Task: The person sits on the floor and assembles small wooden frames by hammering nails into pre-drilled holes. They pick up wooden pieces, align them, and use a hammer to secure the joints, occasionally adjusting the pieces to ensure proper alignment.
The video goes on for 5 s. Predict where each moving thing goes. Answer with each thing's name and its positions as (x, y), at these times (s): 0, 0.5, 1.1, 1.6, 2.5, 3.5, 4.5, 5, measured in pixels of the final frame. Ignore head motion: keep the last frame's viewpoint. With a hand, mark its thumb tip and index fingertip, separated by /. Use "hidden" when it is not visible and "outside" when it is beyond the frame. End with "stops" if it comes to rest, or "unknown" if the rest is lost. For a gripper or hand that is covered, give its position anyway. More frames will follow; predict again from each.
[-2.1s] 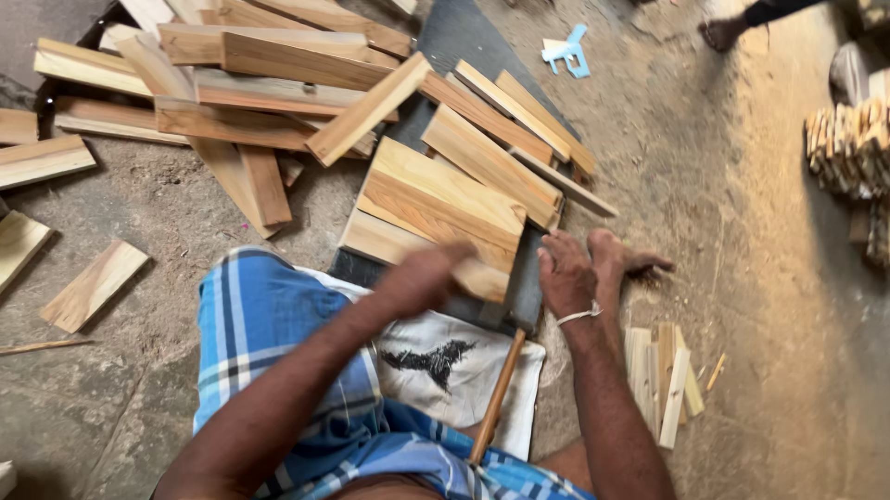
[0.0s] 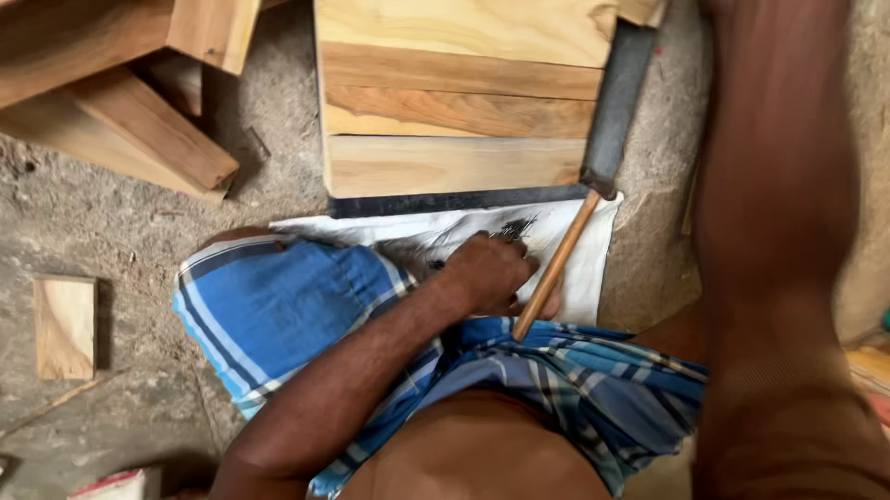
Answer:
wooden slat box frame: (462, 90) (462, 90) (462, 90) (462, 90) (445, 103) (443, 97) (416, 92) (402, 74)
hammer with wooden handle: (560, 258) (560, 258) (559, 261) (655, 319) (602, 237) (660, 182) (706, 179) (848, 199)
left hand: (517, 314)/(520, 289) (515, 308)/(529, 276) (554, 291)/(567, 262) (496, 262)/(501, 255) (570, 114)/(589, 86) (568, 112)/(598, 81) (564, 72)/(546, 24) (556, 65)/(530, 31)
right hand: (726, 51)/(723, 75) (607, 137)/(602, 129) (562, 228)/(554, 230) (617, 297)/(681, 285) (590, 267)/(573, 270) (629, 221)/(615, 225) (659, 226)/(642, 222) (705, 219)/(691, 219)

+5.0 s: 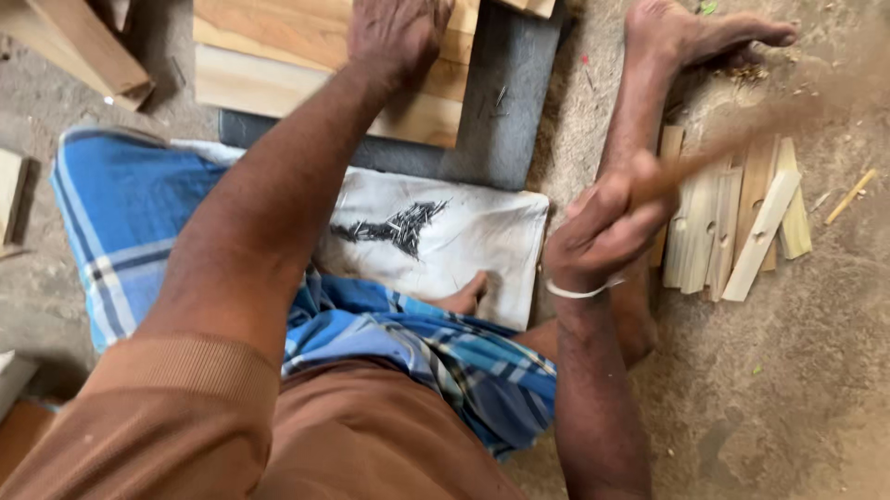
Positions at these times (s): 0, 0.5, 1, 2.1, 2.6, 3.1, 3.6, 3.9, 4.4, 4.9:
wooden slat box frame: (331, 49) (332, 52) (334, 54) (334, 54) (334, 54) (334, 54) (356, 29) (345, 29) (352, 9) (360, 48)
hammer with wooden handle: (737, 139) (603, 242) (636, 264) (464, 258) stops
right hand: (585, 185)/(581, 190) (552, 293)/(553, 286) (565, 297)/(558, 301) (504, 245)/(515, 221) (476, 113)/(473, 95) (332, 237)/(336, 243) (251, 132)/(236, 107) (250, 130)/(235, 110) (232, 130)/(220, 107) (236, 130)/(235, 118)

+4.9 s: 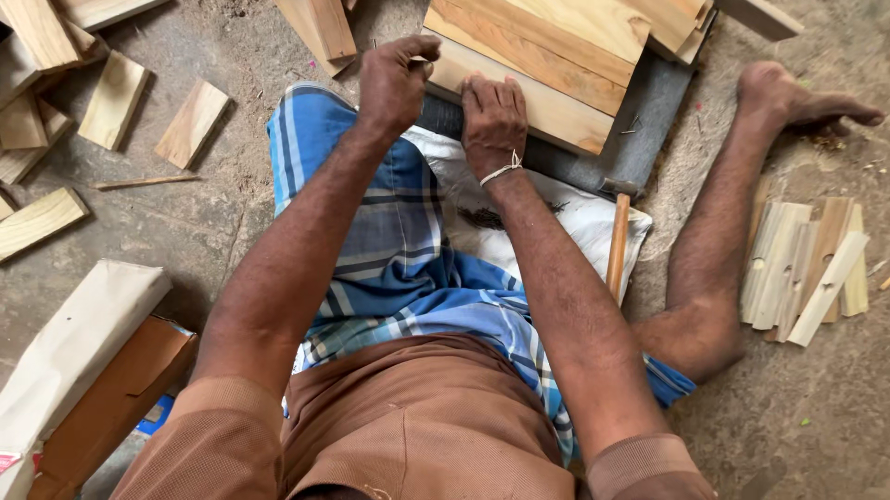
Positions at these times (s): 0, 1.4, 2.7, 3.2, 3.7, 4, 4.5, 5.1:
wooden slat box frame: (535, 58) (553, 74) (506, 65) (529, 66) (533, 64) (530, 53) (495, 75) (490, 100)
hammer with wooden handle: (617, 247) (515, 116) (620, 191) (565, 168) (562, 81) (492, 112) (564, 276) (562, 256)
left hand: (433, 61)/(438, 42) (444, 78)/(439, 60) (407, 69)/(412, 51) (410, 64)/(420, 47) (412, 60)/(424, 41) (403, 53)/(418, 38) (497, 32)/outside (466, 109)/(467, 59)
right hand: (466, 92)/(469, 82) (499, 161)/(525, 133) (599, 210)/(579, 208) (555, 200)/(555, 199) (538, 143)/(555, 133) (493, 160)/(514, 160) (569, 299)/(561, 306) (509, 176)/(518, 168)

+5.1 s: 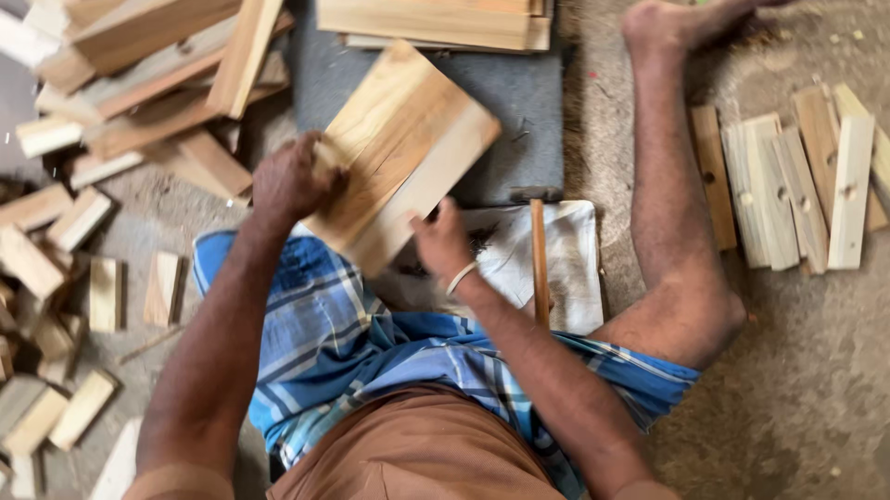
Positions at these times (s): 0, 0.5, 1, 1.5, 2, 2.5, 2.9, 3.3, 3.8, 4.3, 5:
wooden slat box frame: (394, 156) (371, 168) (357, 133) (378, 125) (332, 162) (332, 175) (341, 144) (336, 125) (366, 137) (379, 146) (380, 142)
hammer with wooden handle: (538, 261) (538, 261) (538, 261) (538, 261) (508, 266) (332, 191) (484, 224) (513, 283) (522, 282) (522, 282) (508, 289)
left hand: (340, 182)/(320, 144) (347, 228)/(326, 185) (325, 155)/(289, 144) (325, 186)/(259, 117) (319, 205)/(259, 105) (313, 215)/(246, 110) (307, 173)/(250, 88) (229, 140)/(249, 148) (281, 153)/(265, 165) (424, 197)/(418, 151) (451, 161)/(455, 149)
right hand: (408, 218)/(420, 206) (425, 183)/(429, 144) (420, 161)/(440, 132) (451, 152)/(458, 118) (482, 291)/(487, 278) (324, 255)/(316, 193) (473, 262)/(483, 226) (505, 259)/(513, 250) (514, 138)/(516, 135) (516, 146)/(514, 152) (487, 289)/(506, 268)

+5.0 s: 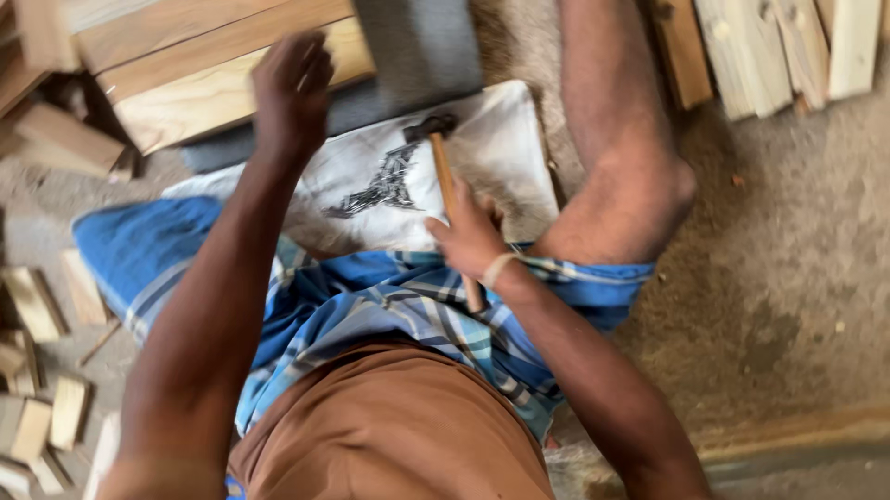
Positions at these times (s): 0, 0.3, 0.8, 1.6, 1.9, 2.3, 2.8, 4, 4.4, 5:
wooden slat box frame: (222, 58) (211, 53) (206, 52) (226, 49) (233, 48) (249, 38) (253, 56) (226, 58) (203, 53) outside
hammer with wooden handle: (452, 208) (455, 81) (409, 42) (451, 120) (430, 121) (437, 108) (421, 124) (407, 40) (383, 46) (442, 137)
left hand: (336, 59)/(332, 41) (359, 26)/(345, 2) (354, 21)/outside unknown
right hand: (431, 212)/(451, 180) (463, 166)/(464, 158) (441, 111)/(459, 89) (450, 170)/(438, 182) (433, 174)/(427, 185) (449, 153)/(441, 162) (423, 156)/(420, 174) (443, 112)/(449, 97) (433, 111)/(458, 100) (362, 24)/(382, 2)

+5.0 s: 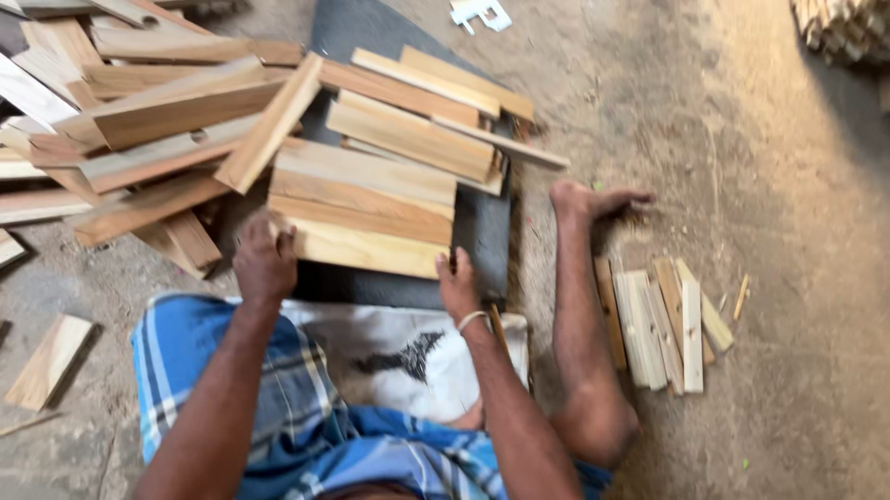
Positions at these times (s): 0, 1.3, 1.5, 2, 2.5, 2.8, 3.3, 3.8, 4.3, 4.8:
wooden slat box frame: (363, 208) outside stops
left hand: (295, 228)/(271, 206) (339, 223)/(333, 203) (346, 225)/(338, 200) (372, 327)/(367, 309) (393, 316)/(392, 296) (390, 296)/(388, 279) (369, 267)/(385, 271) (361, 247)/(376, 262) (370, 241)/(393, 247) (366, 248)/(370, 244)
right hand: (440, 262)/(450, 255) (342, 113)/(342, 105) (395, 251)/(396, 239) (475, 244)/(481, 239) (471, 248)/(482, 244) (474, 243)/(488, 237) (448, 261)/(447, 269) (487, 238)/(493, 243) (410, 257)/(403, 264) (402, 273)/(392, 278)

